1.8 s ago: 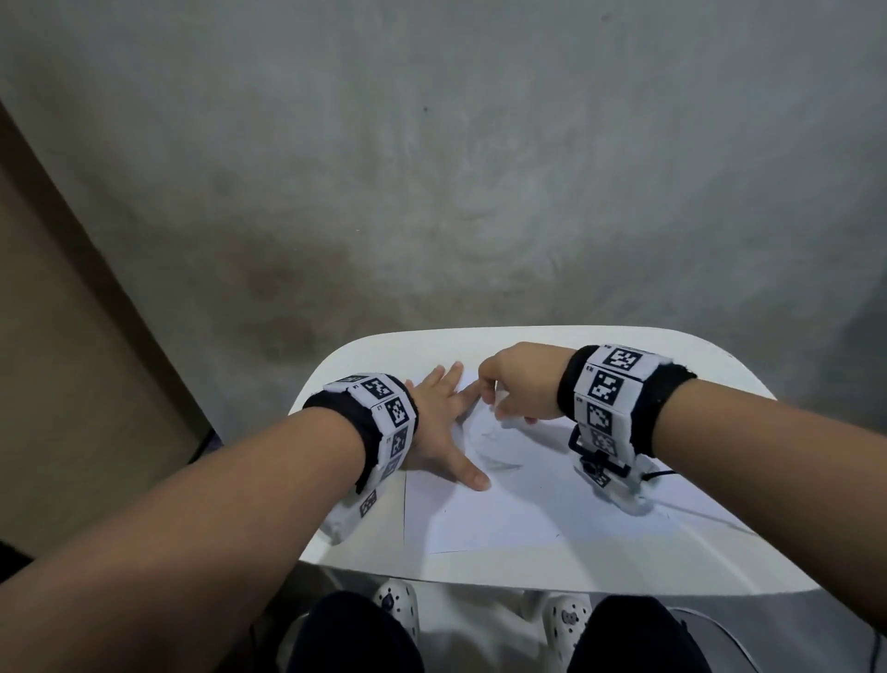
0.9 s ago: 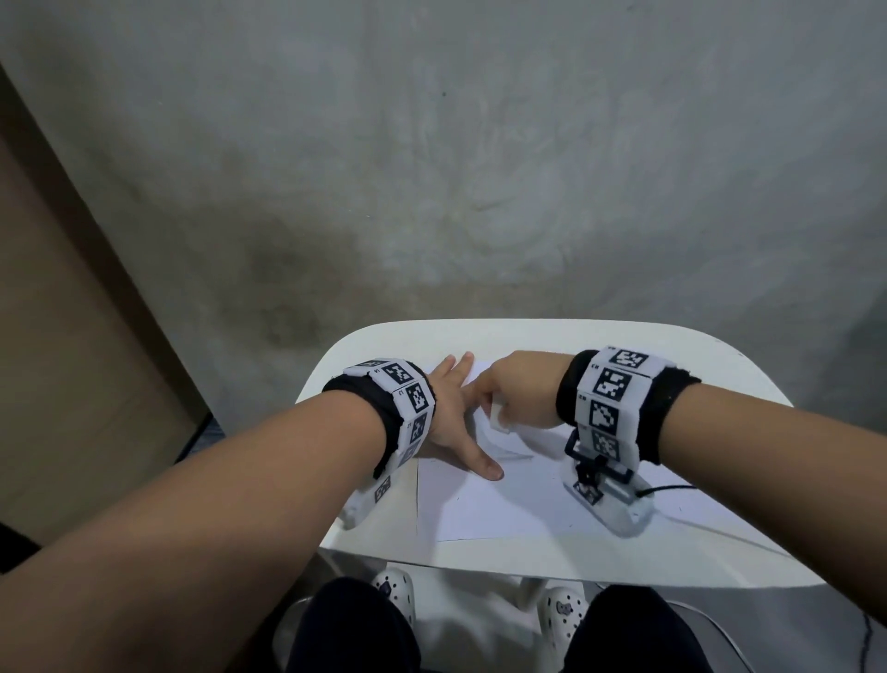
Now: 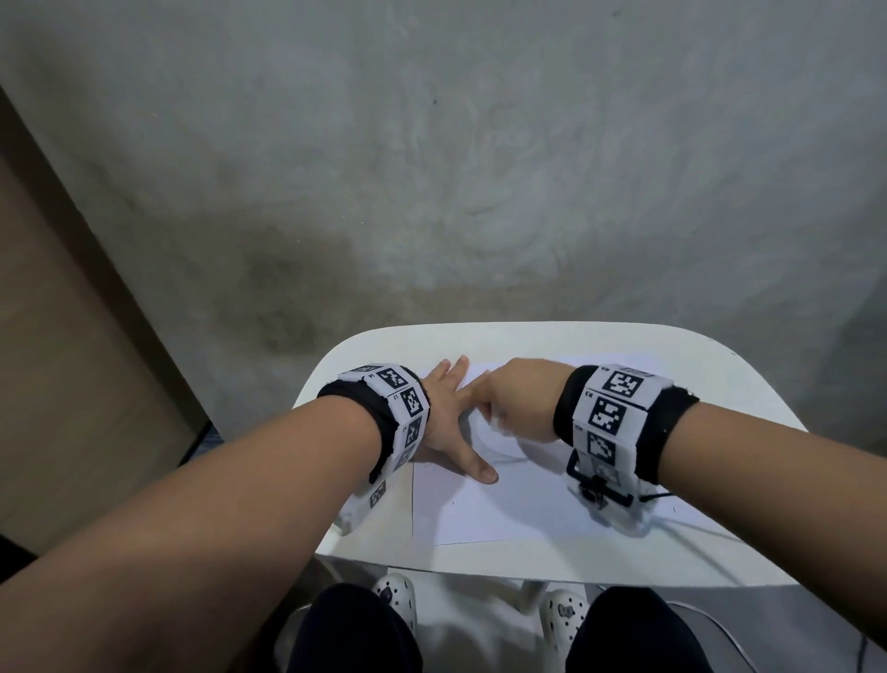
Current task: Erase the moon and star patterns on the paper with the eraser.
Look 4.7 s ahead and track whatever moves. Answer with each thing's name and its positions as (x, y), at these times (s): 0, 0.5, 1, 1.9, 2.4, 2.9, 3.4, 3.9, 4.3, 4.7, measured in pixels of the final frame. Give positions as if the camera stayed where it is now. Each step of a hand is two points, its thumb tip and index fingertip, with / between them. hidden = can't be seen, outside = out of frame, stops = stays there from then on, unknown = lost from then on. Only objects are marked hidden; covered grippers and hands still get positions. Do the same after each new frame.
small white eraser: (502, 430) (507, 420) (512, 414) (512, 430) (562, 382) (561, 387) (533, 370) (493, 373) (502, 367) (504, 368)
left hand: (486, 482)/(490, 375) (485, 480)/(489, 372) (486, 480)/(489, 372) (487, 481)/(488, 370) (489, 479)/(488, 371) (564, 524)/(581, 435) (495, 453)/(473, 357) stops
right hand: (503, 413)/(491, 418) (507, 408)/(494, 413) (513, 406)/(503, 405) (517, 419)/(508, 417) (566, 396)/(565, 401) (566, 391)/(562, 399) (533, 381)/(547, 374) (502, 368)/(503, 361) (508, 365)/(511, 362) (508, 367)/(512, 368)

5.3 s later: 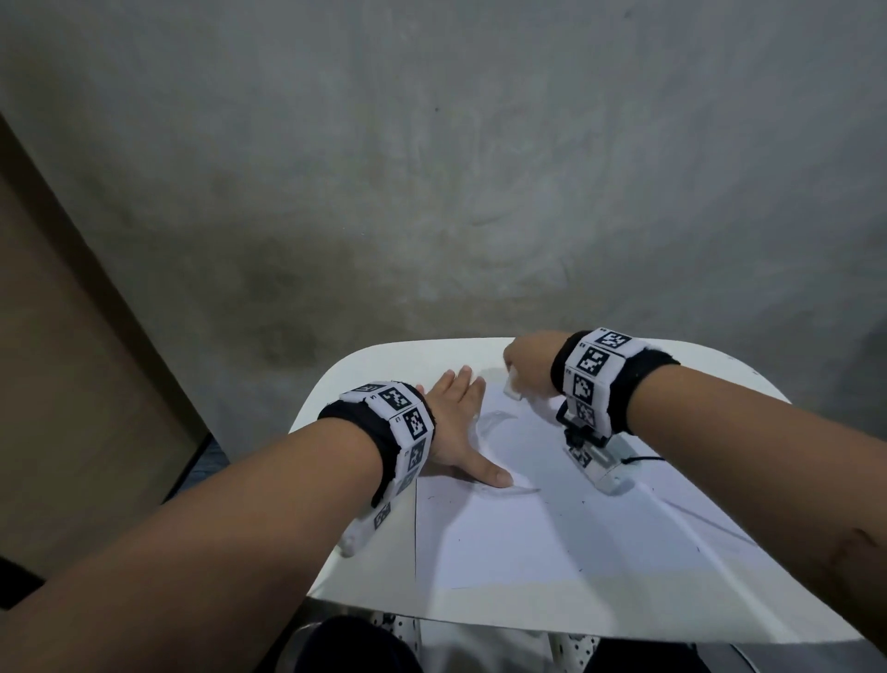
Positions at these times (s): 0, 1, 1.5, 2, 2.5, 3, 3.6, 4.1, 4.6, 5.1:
small white eraser: (513, 387) (521, 379) (558, 385) (561, 388) (531, 455) (540, 454) (532, 419) (526, 395) (512, 400) (500, 402)
left hand: (503, 484)/(480, 378) (501, 482)/(480, 377) (538, 481)/(506, 385) (476, 521)/(475, 400) (483, 538)/(484, 402) (480, 541)/(483, 398) (490, 497)/(486, 382) (491, 497)/(486, 383) (479, 501)/(487, 384) (480, 500)/(491, 386)
right hand: (517, 379)/(522, 377) (521, 386)/(532, 386) (556, 386)/(565, 400) (561, 392)/(568, 399) (537, 460)/(529, 434) (545, 444)/(541, 440) (527, 392)/(522, 382) (527, 391)/(528, 385) (517, 400)/(520, 396) (513, 408)/(512, 400)

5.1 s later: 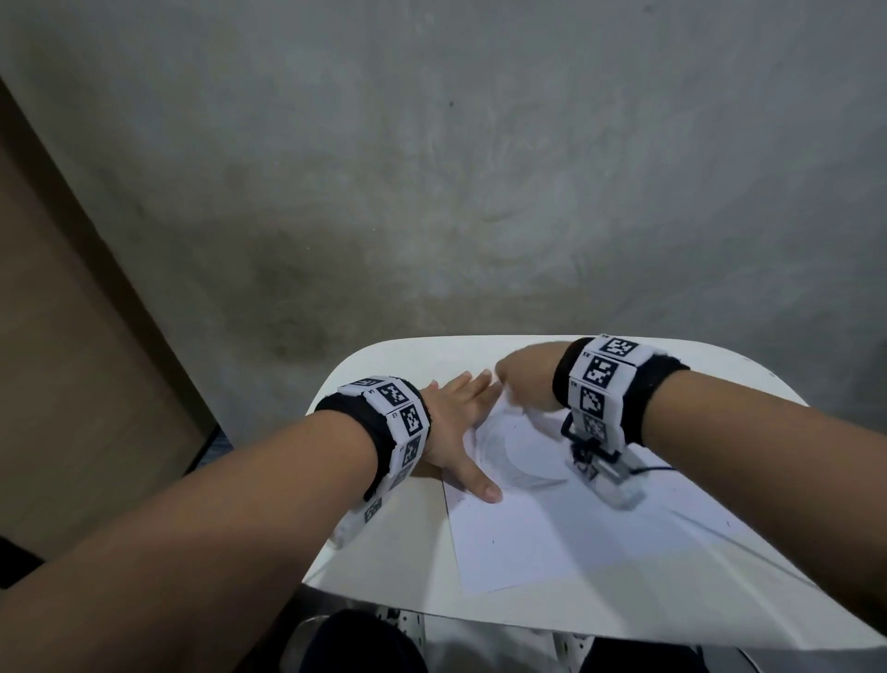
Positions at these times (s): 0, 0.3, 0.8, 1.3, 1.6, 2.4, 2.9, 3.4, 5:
small white eraser: (511, 400) (524, 394) (522, 400) (542, 367) (523, 383) (503, 402) (501, 407) (496, 419) (484, 427)
left hand: (491, 498)/(502, 383) (491, 500)/(500, 383) (493, 501)/(502, 383) (493, 495)/(499, 381) (489, 495)/(497, 381) (489, 498)/(499, 380) (489, 500)/(498, 386) (488, 500)/(502, 384) (489, 498)/(482, 385)
right hand: (525, 407)/(523, 398) (532, 396)/(535, 392) (517, 393)/(523, 389) (533, 360)/(532, 366) (525, 384)/(521, 378) (510, 395)/(512, 393) (501, 408)/(504, 399) (502, 419)/(504, 408) (489, 417)/(493, 411)

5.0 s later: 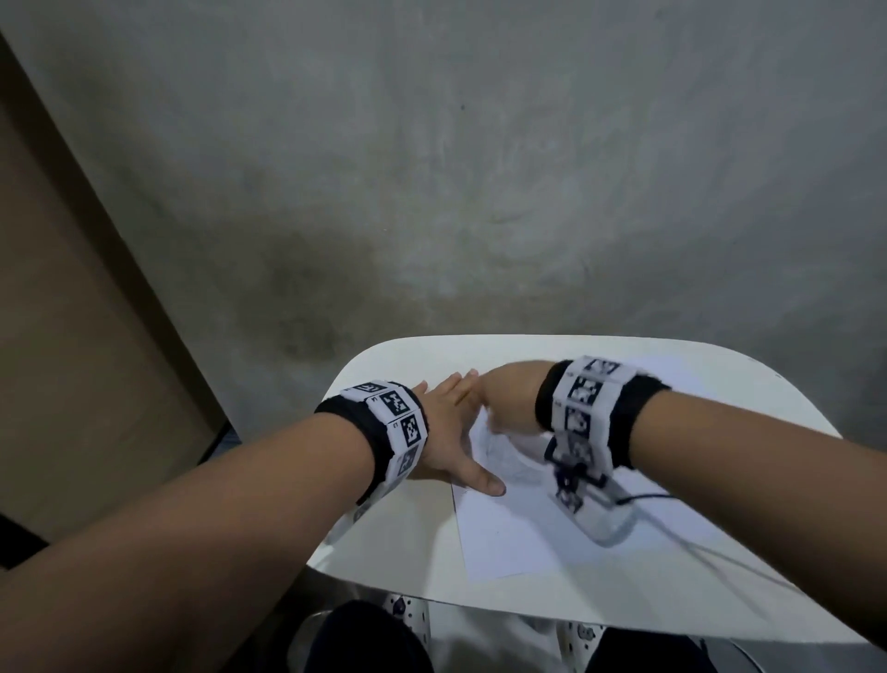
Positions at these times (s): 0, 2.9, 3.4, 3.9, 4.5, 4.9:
small white eraser: (492, 423) hidden hidden hidden (582, 387) (583, 391)
left hand: (497, 492)/(490, 383) (494, 491)/(489, 383) (495, 491)/(487, 383) (495, 490)/(484, 380) (497, 489)/(484, 379) (571, 493)/(534, 397)

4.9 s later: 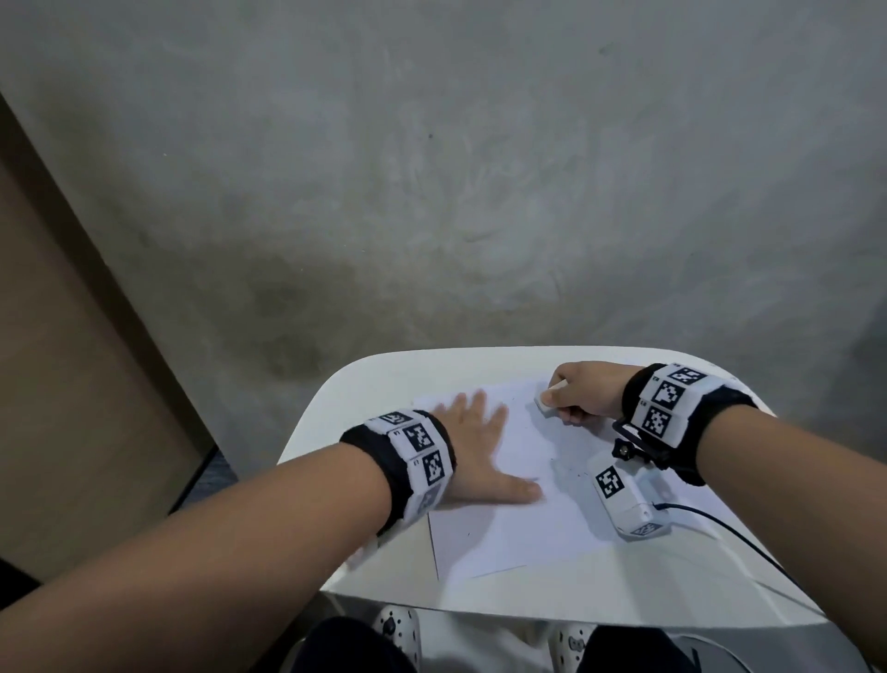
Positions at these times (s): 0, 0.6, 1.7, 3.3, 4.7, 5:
left hand: (538, 496)/(505, 406) (539, 498)/(534, 418) (463, 503)/(469, 395) (461, 503)/(464, 393) (461, 521)/(467, 403) (458, 522)/(465, 401)
right hand: (542, 399)/(558, 414) (543, 399)/(559, 407) (464, 429)/(465, 422) (480, 429)/(491, 425) (474, 447)/(471, 433) (470, 453)/(457, 429)

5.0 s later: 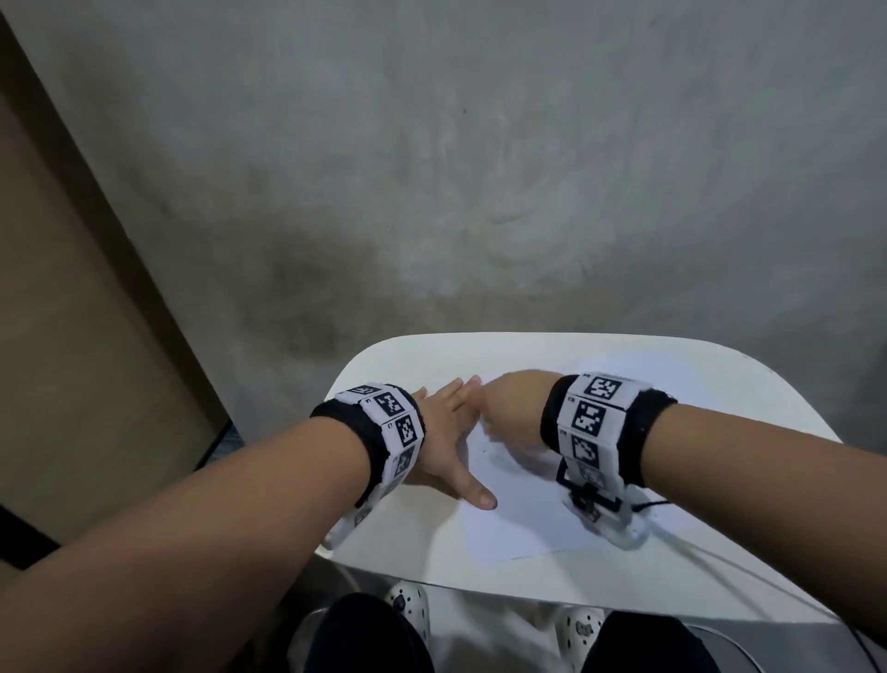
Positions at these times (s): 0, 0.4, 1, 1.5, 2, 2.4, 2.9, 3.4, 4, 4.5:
small white eraser: hidden (488, 459) (483, 436) (488, 440) (501, 445) (480, 425) (544, 456) (542, 449) (499, 441) (482, 449)
left hand: (487, 505)/(493, 386) (487, 505)/(490, 390) (483, 502)/(494, 389) (483, 504)/(487, 392) (483, 505)/(489, 389) (487, 500)/(488, 411) (484, 505)/(489, 386) (483, 502)/(487, 386) (486, 505)/(495, 390) (486, 496)/(490, 398)
right hand: (500, 438)/(485, 413) (494, 453)/(486, 452) (486, 429)/(487, 433) (494, 439)/(472, 424) (505, 442)/(495, 449) (490, 427)/(477, 426) (545, 458)/(539, 463) (548, 460)/(532, 458) (509, 450)/(495, 447) (490, 455)/(472, 452)

